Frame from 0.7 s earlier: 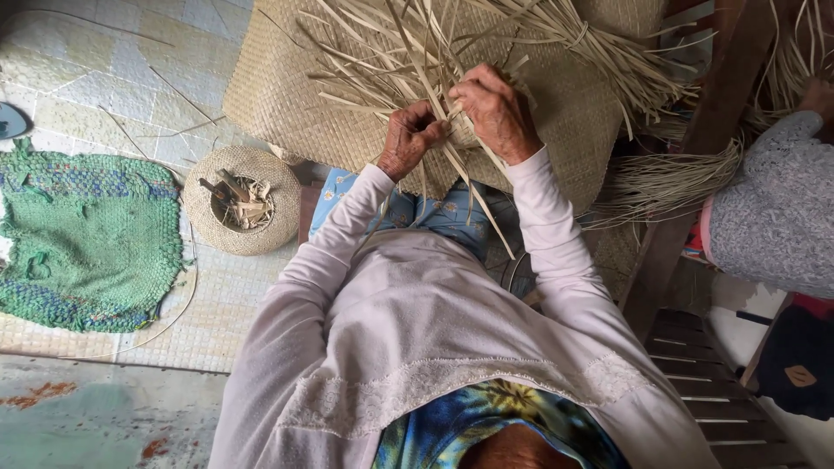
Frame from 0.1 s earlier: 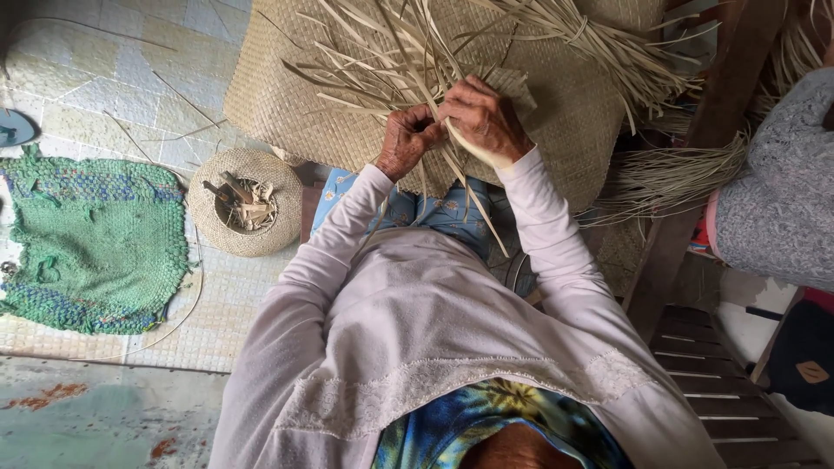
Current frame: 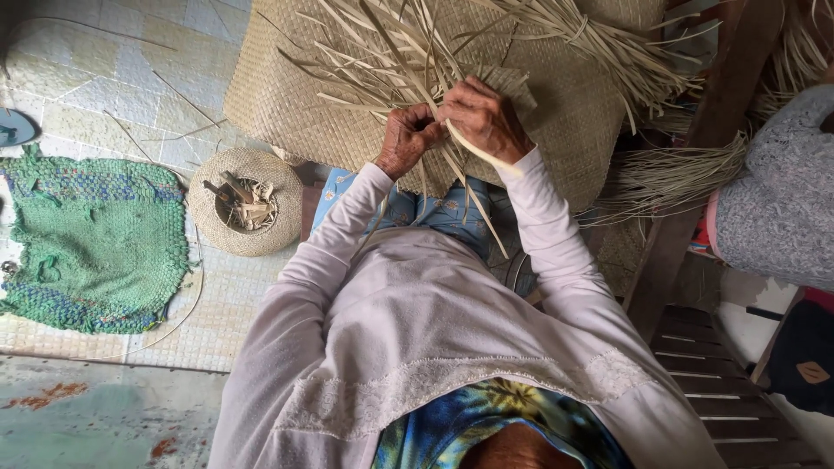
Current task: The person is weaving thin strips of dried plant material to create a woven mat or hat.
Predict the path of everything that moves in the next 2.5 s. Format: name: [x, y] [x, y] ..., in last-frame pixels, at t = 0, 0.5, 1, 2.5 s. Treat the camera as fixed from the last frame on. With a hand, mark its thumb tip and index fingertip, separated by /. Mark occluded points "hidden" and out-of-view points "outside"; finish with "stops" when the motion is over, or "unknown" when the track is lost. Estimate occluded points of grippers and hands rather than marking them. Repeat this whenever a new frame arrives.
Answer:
left hand: [442, 125]/[435, 134] [450, 119]/[440, 132] [450, 117]/[448, 123] [451, 125]/[437, 133]
right hand: [450, 104]/[441, 115] [457, 139]/[457, 149] [474, 122]/[463, 122] [465, 104]/[451, 94]

